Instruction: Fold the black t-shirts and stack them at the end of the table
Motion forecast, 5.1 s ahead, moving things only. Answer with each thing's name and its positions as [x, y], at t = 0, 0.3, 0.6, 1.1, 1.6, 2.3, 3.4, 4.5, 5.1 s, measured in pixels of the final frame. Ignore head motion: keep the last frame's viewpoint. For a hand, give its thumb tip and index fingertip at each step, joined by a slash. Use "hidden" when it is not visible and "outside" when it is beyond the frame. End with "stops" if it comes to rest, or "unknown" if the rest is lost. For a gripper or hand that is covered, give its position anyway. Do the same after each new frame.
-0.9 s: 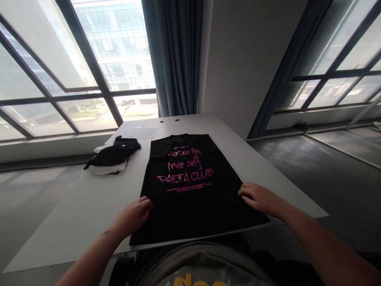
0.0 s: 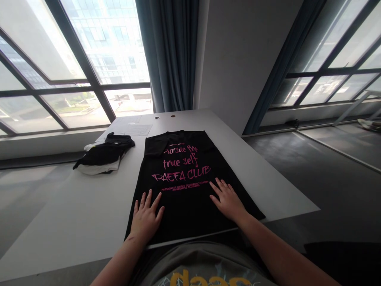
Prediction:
left hand: [162, 207]/[161, 193] [157, 210]/[155, 196] [173, 187]/[170, 175] [176, 176]/[174, 168] [163, 170]/[157, 164] [151, 162]/[147, 159] [151, 163]/[147, 159] [155, 176]/[151, 167] [157, 163]/[149, 159]
right hand: [211, 195]/[210, 183] [223, 192]/[223, 181] [202, 180]/[203, 168] [185, 176]/[186, 166] [201, 166]/[203, 159] [202, 167]/[203, 159] [202, 167]/[203, 160] [207, 166]/[209, 159] [207, 166]/[209, 159]

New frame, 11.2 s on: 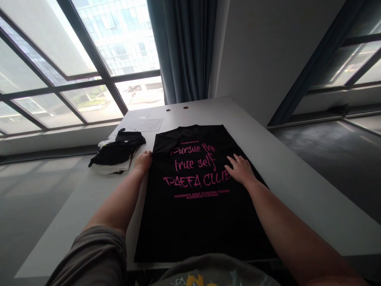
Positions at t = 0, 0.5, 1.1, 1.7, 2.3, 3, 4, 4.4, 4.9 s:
left hand: [151, 156]/[151, 156] [152, 152]/[153, 152] [162, 155]/[162, 152] [172, 154]/[170, 148] [179, 150]/[173, 147] [190, 159]/[185, 151] [176, 201]/[180, 187] [156, 184]/[155, 175] [157, 187]/[155, 175]

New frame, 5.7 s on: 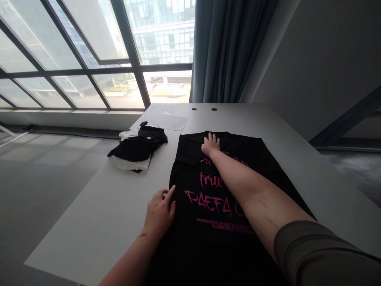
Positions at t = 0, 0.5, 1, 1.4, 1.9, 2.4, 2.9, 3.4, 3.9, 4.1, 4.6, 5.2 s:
black t-shirt with pink lettering: [225, 200] [225, 198] [226, 197] [238, 203] [242, 205] [241, 198] stops
left hand: [171, 201]/[172, 188] [162, 225]/[163, 224] [162, 249]/[162, 241] [192, 268]/[193, 255] outside/[228, 265] [205, 220]/[203, 201] [203, 214]/[201, 196] [201, 204]/[201, 190] [197, 200]/[196, 185] [196, 210]/[196, 192] [193, 268]/[206, 240] [188, 271]/[189, 272]
right hand: [201, 143]/[203, 137] [175, 149]/[176, 146] [178, 143]/[178, 142] [194, 138]/[194, 137] [211, 150]/[213, 143] [211, 151]/[214, 144] [211, 148]/[215, 142] [213, 144]/[215, 139] [214, 139]/[217, 135] [213, 142]/[215, 136] [213, 211]/[207, 193] [265, 243]/[249, 220]

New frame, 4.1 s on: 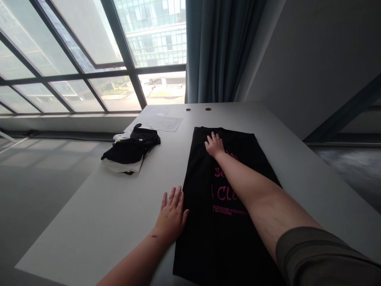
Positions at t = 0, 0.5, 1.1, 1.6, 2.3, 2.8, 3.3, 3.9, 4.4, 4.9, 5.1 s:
black t-shirt with pink lettering: [227, 191] [227, 191] [227, 191] [227, 191] [229, 197] [228, 197] [219, 197] [218, 194] [219, 192] [218, 190] [218, 189]
left hand: [185, 210]/[186, 193] [180, 268]/[193, 240] [173, 271]/[174, 272] outside outside outside outside [239, 245]/[242, 227] [240, 239]/[240, 215] [235, 228]/[234, 212] [230, 221]/[229, 213]
right hand: [205, 142]/[208, 136] [202, 211]/[197, 193] [250, 241]/[236, 219] [324, 210]/[307, 202] [279, 181]/[269, 170] [263, 150]/[253, 148] [217, 158]/[215, 151] [224, 143]/[226, 138] unknown

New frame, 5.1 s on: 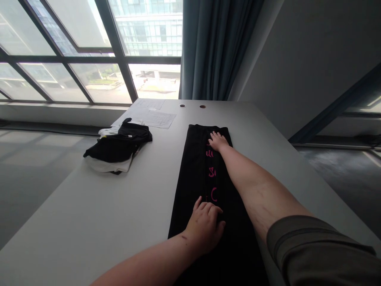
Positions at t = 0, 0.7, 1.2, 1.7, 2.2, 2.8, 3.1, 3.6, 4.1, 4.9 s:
black t-shirt with pink lettering: [211, 190] [210, 192] [210, 192] [210, 192] [210, 194] [209, 193] [211, 196] [215, 199] [209, 185] [210, 185]
left hand: [223, 224]/[223, 215] [221, 226]/[222, 221] [198, 239]/[205, 217] [175, 279]/[190, 262] [158, 260]/[177, 257] [163, 240]/[177, 223] [169, 263]/[184, 257] [190, 244]/[192, 232] [184, 205]/[183, 201] [191, 210]/[193, 201]
right hand: [208, 140]/[210, 134] [227, 189]/[220, 177] outside/[214, 257] outside/[229, 274] [265, 275]/[246, 263] [253, 282]/[241, 267] outside/[244, 271] [273, 268]/[261, 262] [246, 208]/[240, 199] [249, 212]/[246, 197]

